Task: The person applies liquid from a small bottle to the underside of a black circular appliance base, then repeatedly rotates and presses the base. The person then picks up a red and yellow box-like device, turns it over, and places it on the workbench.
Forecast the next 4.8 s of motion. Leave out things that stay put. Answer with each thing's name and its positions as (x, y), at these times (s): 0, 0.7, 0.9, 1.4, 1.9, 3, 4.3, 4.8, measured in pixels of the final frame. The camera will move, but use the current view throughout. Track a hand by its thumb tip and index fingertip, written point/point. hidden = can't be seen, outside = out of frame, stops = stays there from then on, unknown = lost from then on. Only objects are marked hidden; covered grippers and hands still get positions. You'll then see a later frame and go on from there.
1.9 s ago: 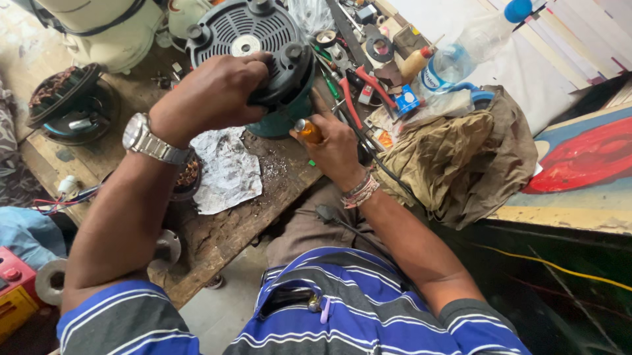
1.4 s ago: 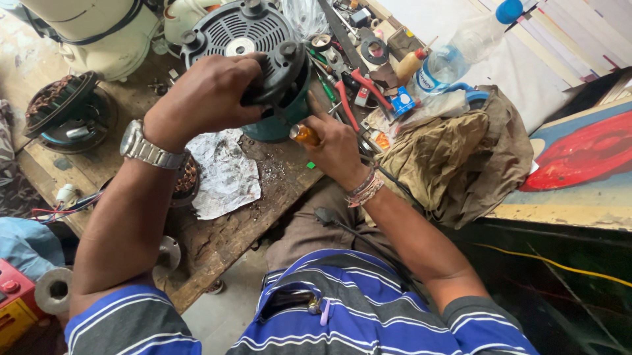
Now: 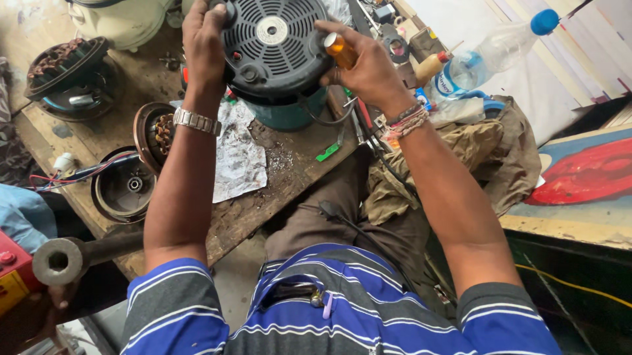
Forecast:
black round vented base cover: (272, 35) (277, 40) (276, 39) (275, 41) (276, 43) (280, 38) (297, 46) (285, 4)
orange-handled screwdriver: (341, 51) (347, 52) (350, 50) (347, 56) (349, 51) (371, 96) (372, 110) (372, 110)
left hand: (220, 5)/(228, 5) (239, 26)/outside (241, 27)/outside (244, 26)/outside (233, 45)/(216, 11) (270, 138)/(223, 104) (263, 60)/(218, 30) outside
right hand: (321, 85)/(317, 25) (343, 69)/(323, 37) (345, 69)/(323, 33) (330, 78)/(326, 32) (326, 77)/(343, 18) (368, 109)/(377, 99) (358, 56)/(362, 25) (367, 29)/outside

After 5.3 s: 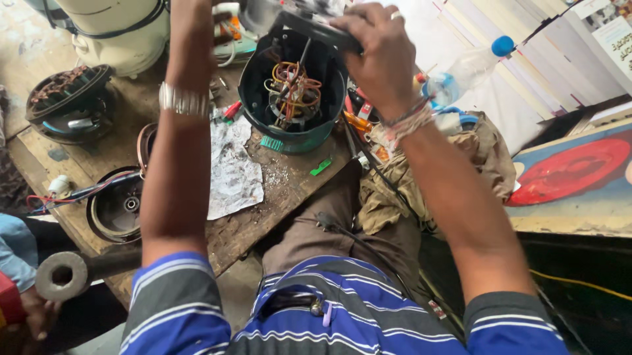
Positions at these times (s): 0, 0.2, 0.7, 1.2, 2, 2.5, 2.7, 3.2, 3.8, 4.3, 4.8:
black round vented base cover: (296, 16) (303, 41) (298, 74) stops
left hand: outside (226, 24)/(242, 26) (255, 57)/(256, 31) (259, 54)/(266, 25) (249, 84)/(248, 52) (274, 141)/(244, 56) (275, 138)/(252, 53) (285, 136)/(273, 77) (290, 133)/(269, 74) (289, 136)/(264, 64) (288, 138)/(268, 66)
right hand: (337, 45)/(332, 19) (334, 82)/(317, 50) (319, 134)/(317, 106) (319, 139)/(313, 114) (313, 151)/(340, 81) (311, 139)/(326, 89) (310, 140)/(322, 93) (316, 137)/(320, 94) (323, 133)/(322, 93) (346, 109)/(332, 83) (331, 127)/(328, 91)

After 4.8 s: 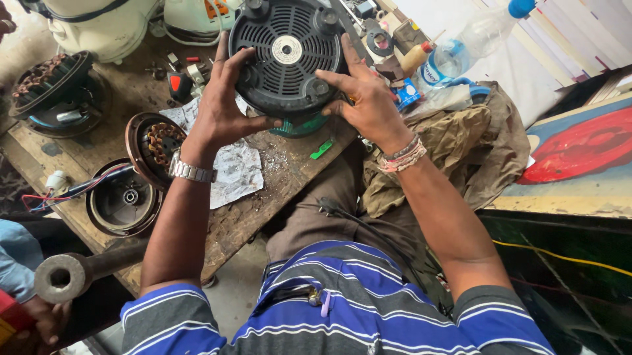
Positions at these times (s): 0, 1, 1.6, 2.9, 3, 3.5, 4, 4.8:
orange-handled screwdriver: hidden hidden hidden (352, 98) (355, 96) (386, 77) (364, 22) (363, 30)
left hand: (279, 126)/(251, 48) (272, 125)/(253, 53) (285, 121)/(296, 90) (291, 123)/(297, 91) (292, 123)/(299, 92) (293, 125)/(293, 90) (292, 129)/(246, 58) (289, 125)/(266, 70)
right hand: (324, 111)/(317, 73) (311, 122)/(319, 70) (316, 120)/(317, 70) (355, 113)/(361, 88) (355, 112)/(361, 90) (386, 84)/(395, 69) (342, 34)/(363, 11) (335, 35)/(343, 19)

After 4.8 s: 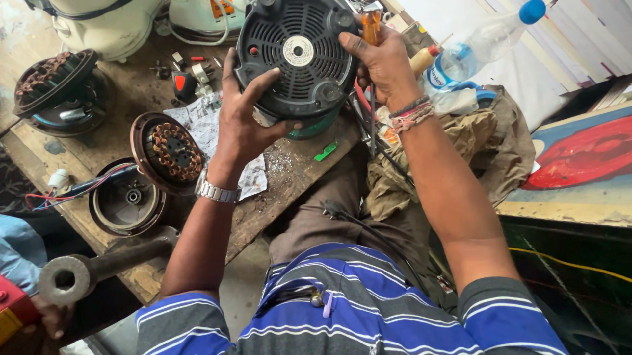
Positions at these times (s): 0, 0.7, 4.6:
orange-handled screwdriver: (371, 35) (369, 35) (324, 30)
left hand: (295, 127)/(275, 72) (284, 130)/(273, 75) (299, 133)/(308, 92)
right hand: (343, 39)/(351, 23) (341, 42)/(351, 24) (314, 43)/(319, 17)

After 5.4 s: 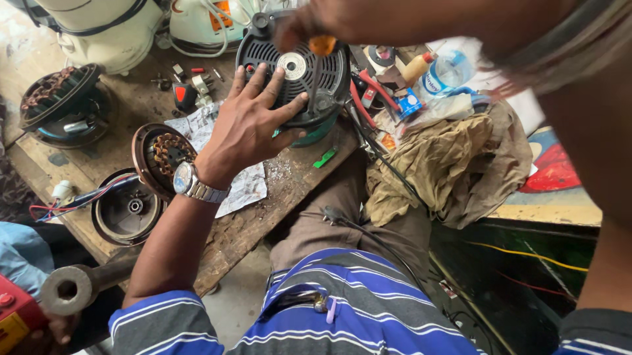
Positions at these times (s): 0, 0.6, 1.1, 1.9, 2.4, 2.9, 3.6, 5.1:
teal mixer motor housing: (313, 133) (313, 133) (313, 133) (313, 133) (313, 133) (315, 128) (315, 128) (296, 134)
orange-handled screwdriver: (321, 45) (320, 32) (320, 18) (386, 70) (364, 106) (366, 77) (353, 94) (337, 118)
left hand: (300, 136)/(306, 95) (299, 135)/(304, 94) (298, 134)/(303, 93) (295, 130)/(295, 88) (300, 129)/(296, 91) (306, 131)/(293, 91) (304, 130)/(296, 89) (266, 97)/(246, 52)

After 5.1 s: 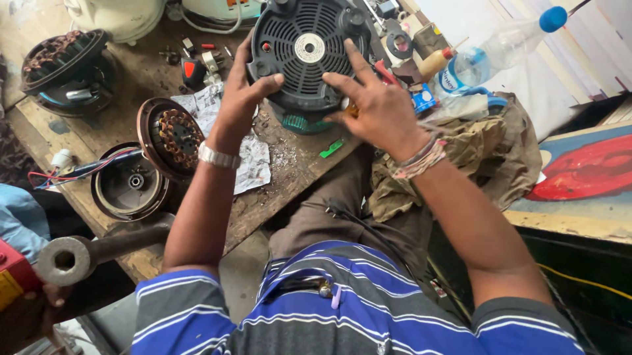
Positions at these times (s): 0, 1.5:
orange-handled screwdriver: (350, 106) (390, 68)
left hand: (278, 80)/(259, 31) (314, 61)/(297, 49)
right hand: (329, 120)/(325, 77) (381, 73)/(375, 25)

